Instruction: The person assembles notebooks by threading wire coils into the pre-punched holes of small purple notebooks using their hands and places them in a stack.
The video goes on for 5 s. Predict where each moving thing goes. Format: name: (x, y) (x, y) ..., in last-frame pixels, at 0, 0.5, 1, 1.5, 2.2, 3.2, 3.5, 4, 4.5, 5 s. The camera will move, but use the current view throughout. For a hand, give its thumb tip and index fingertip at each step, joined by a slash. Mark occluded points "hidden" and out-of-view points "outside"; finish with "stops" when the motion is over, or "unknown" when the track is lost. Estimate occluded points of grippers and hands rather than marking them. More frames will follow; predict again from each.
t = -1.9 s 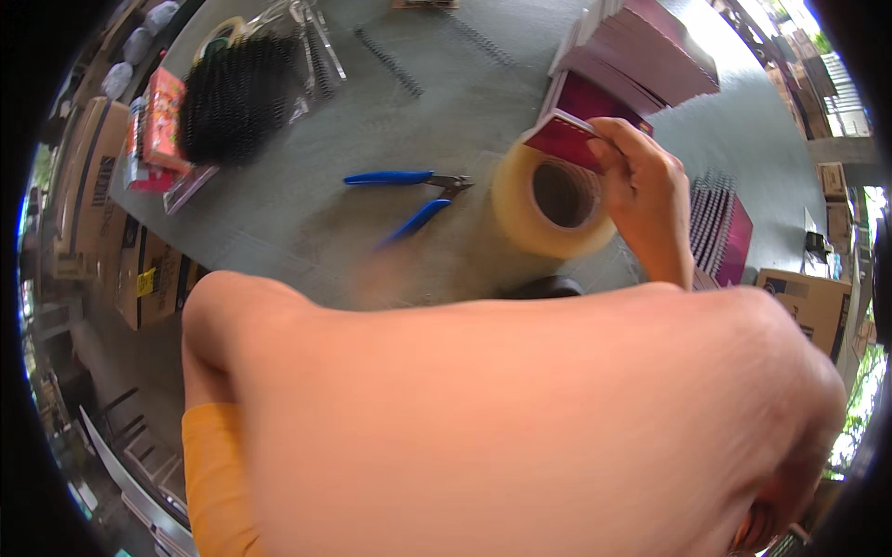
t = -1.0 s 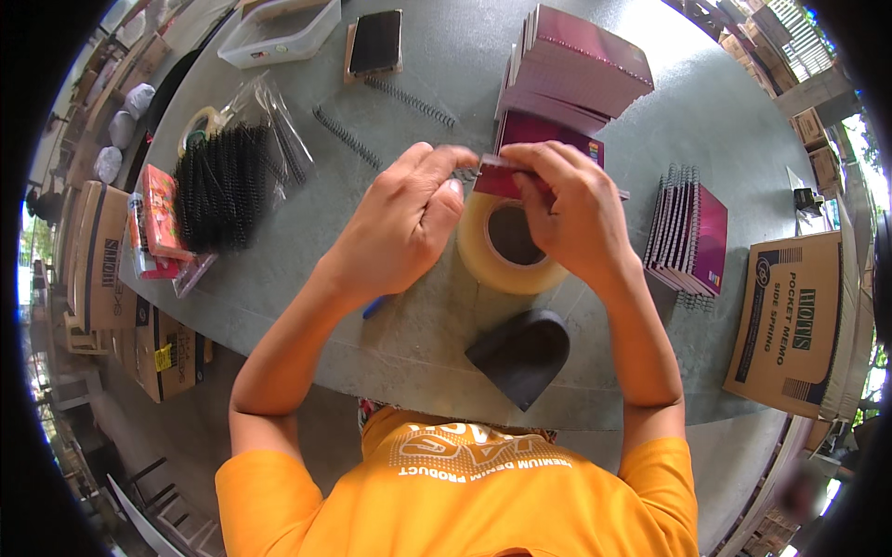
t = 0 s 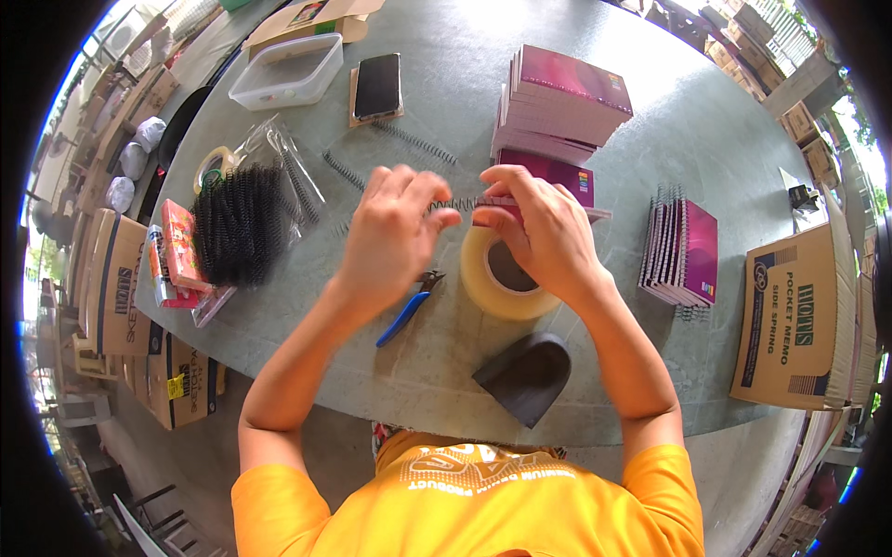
small purple notebook: (537, 212) (545, 220) (538, 233) (545, 220) (543, 226) (531, 225) (545, 232) (529, 229) (513, 226) (529, 219)
black wire coil: (443, 205) (496, 205) (493, 206) (502, 201) (477, 215) (475, 201) (477, 204) (481, 210) (484, 215) (510, 219)
black curved rubber pad: (525, 377) (458, 226) (463, 195) (476, 203) (433, 179) (518, 269) (530, 241) (549, 250) (521, 393) (521, 393)
left hand: (459, 223)/(446, 201) (454, 241)/(472, 193) (449, 191)/(476, 155) (440, 186)/(451, 137) (375, 156)/(350, 92) (480, 221)/(499, 188) (506, 216)/(526, 179) (525, 217)/(540, 182) (496, 332)/(519, 292) (530, 310)/(548, 270)
right hand: (481, 215)/(492, 193) (550, 220)/(550, 207) (549, 232)/(553, 197) (543, 235)/(541, 208) (540, 236)/(540, 215) (531, 241)/(523, 219) (534, 244)/(521, 218) (535, 251)/(518, 219) (530, 242)/(518, 215) (554, 225)/(545, 201)

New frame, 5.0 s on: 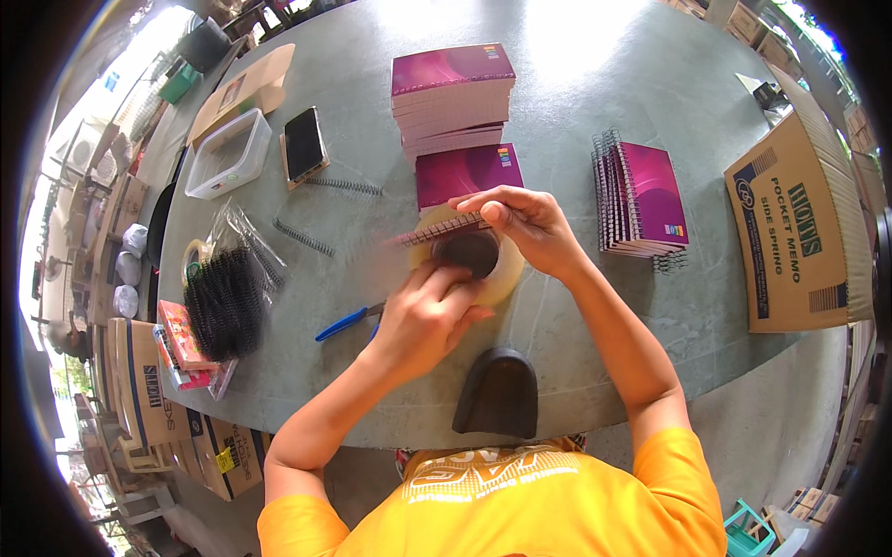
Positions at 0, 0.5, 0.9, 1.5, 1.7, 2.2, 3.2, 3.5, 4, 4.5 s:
small purple notebook: (443, 228) (482, 217) (403, 225) (396, 223) (400, 220) (608, 112) (648, 192) stops
black wire coil: (435, 231) (474, 217) (384, 221) (385, 218) (391, 214) (613, 97) (620, 190) stops
small purple notebook: (468, 174) (468, 174) (468, 174) (468, 174) (468, 174) (468, 174) (468, 174) (460, 174) (466, 173) (434, 220)
black wire coil: (344, 185) (344, 185) (344, 185) (344, 185) (344, 185) (344, 185) (344, 185) (353, 186) (311, 151) (332, 249)
left hand: (479, 313)/(482, 269) (462, 228)/(464, 202) (501, 230)/(506, 207) (497, 228)/(503, 212) (495, 225)/(503, 211) (586, 144)/(586, 120) (535, 142)/(525, 133) (358, 170)/(356, 156) (334, 160)/(326, 144) (328, 249)/(347, 241)
right hand: (473, 224)/(457, 204) (485, 232)/(476, 215) (497, 233)/(486, 220) (495, 232)/(487, 224) (493, 231)/(487, 223) (710, 148)/(711, 116) (633, 187)/(638, 139) (497, 196)/(476, 176) (521, 187)/(496, 171) (498, 206)/(466, 184)

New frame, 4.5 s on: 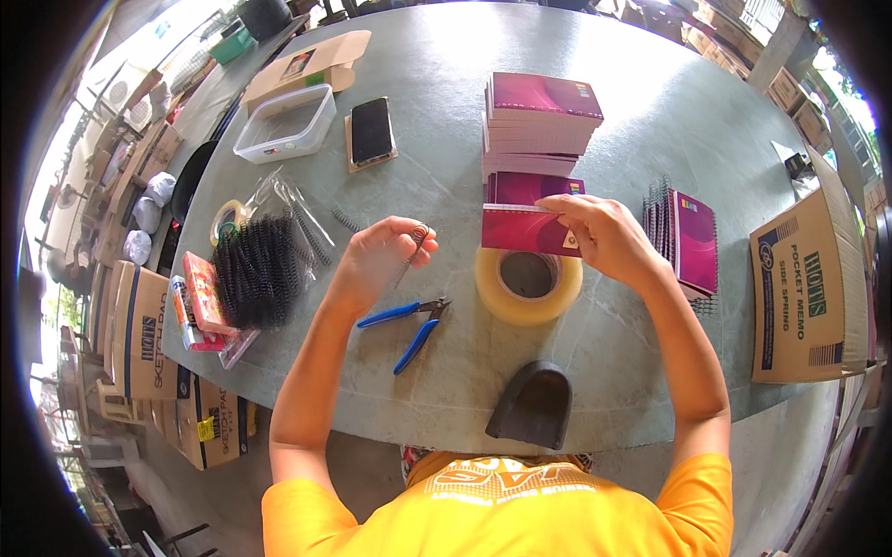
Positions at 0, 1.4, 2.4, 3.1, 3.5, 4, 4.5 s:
black curved rubber pad: (532, 407) (532, 407) (532, 407) (480, 261) (436, 202) (487, 194) (527, 207)
small purple notebook: (532, 230) (529, 224) (532, 223) (538, 230) (538, 235) (551, 234) (564, 234)
black wire coil: (422, 235) (453, 223) (428, 219) (460, 215) (497, 229) (531, 226) (556, 231)
left hand: (408, 236)/(424, 232) (463, 227)/(458, 216) (520, 346)/(518, 317) (458, 232)/(468, 202) (456, 221)/(466, 194) (481, 194)/(487, 168) (531, 208)/(543, 187)
right hand: (568, 230)/(544, 205) (501, 219)/(502, 212) (490, 224)/(487, 200) (542, 231)/(540, 222) (543, 241)/(536, 226) (539, 245)/(531, 228) (542, 243)/(530, 220)

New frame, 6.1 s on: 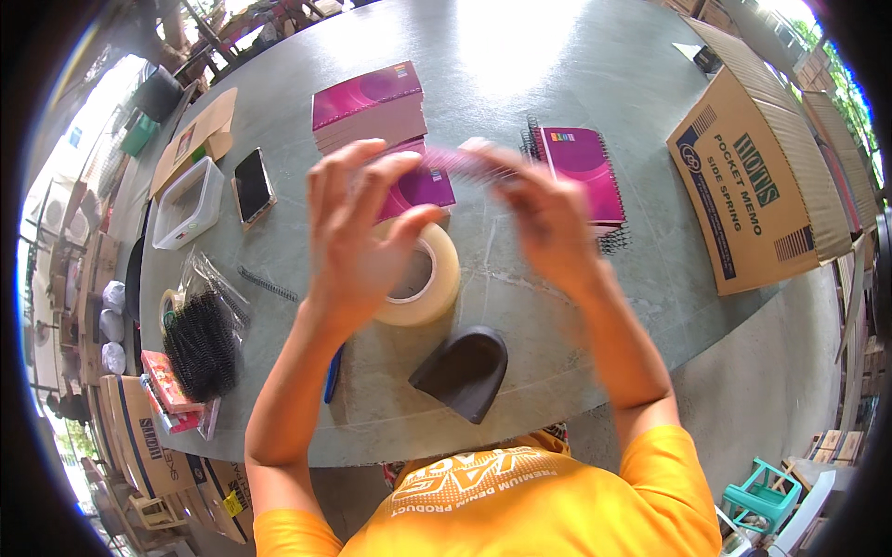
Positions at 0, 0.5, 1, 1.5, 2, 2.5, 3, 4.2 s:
black curved rubber pad: (463, 373) (463, 373) (463, 373) (463, 373) (463, 373) (463, 373) (463, 373) (303, 276)
small purple notebook: (460, 163) (593, 170) (581, 174) stops
black wire coil: (467, 171) (562, 174) (551, 177) stops
small purple notebook: (415, 188) (415, 188) (415, 188) (401, 216) (407, 217) (413, 222) (405, 230) (402, 224)
black wire coil: (268, 284) (268, 284) (268, 284) (268, 284) (295, 251) (338, 247) (324, 252) (355, 226)
left hand: (425, 202)/(412, 172) (423, 249)/(423, 231) (368, 231)/(383, 206) (326, 248)/(324, 213) (289, 268)/(289, 257) (335, 262)/(333, 241) (323, 249)/(314, 237) (289, 273)/(261, 231)
right hand: (504, 192)/(472, 156) (555, 222)/(570, 179) (557, 505)/(539, 489) (396, 218)/(390, 207) (395, 221)/(400, 214) (363, 231)/(358, 223) (360, 250)/(348, 239) (396, 212)/(389, 208)

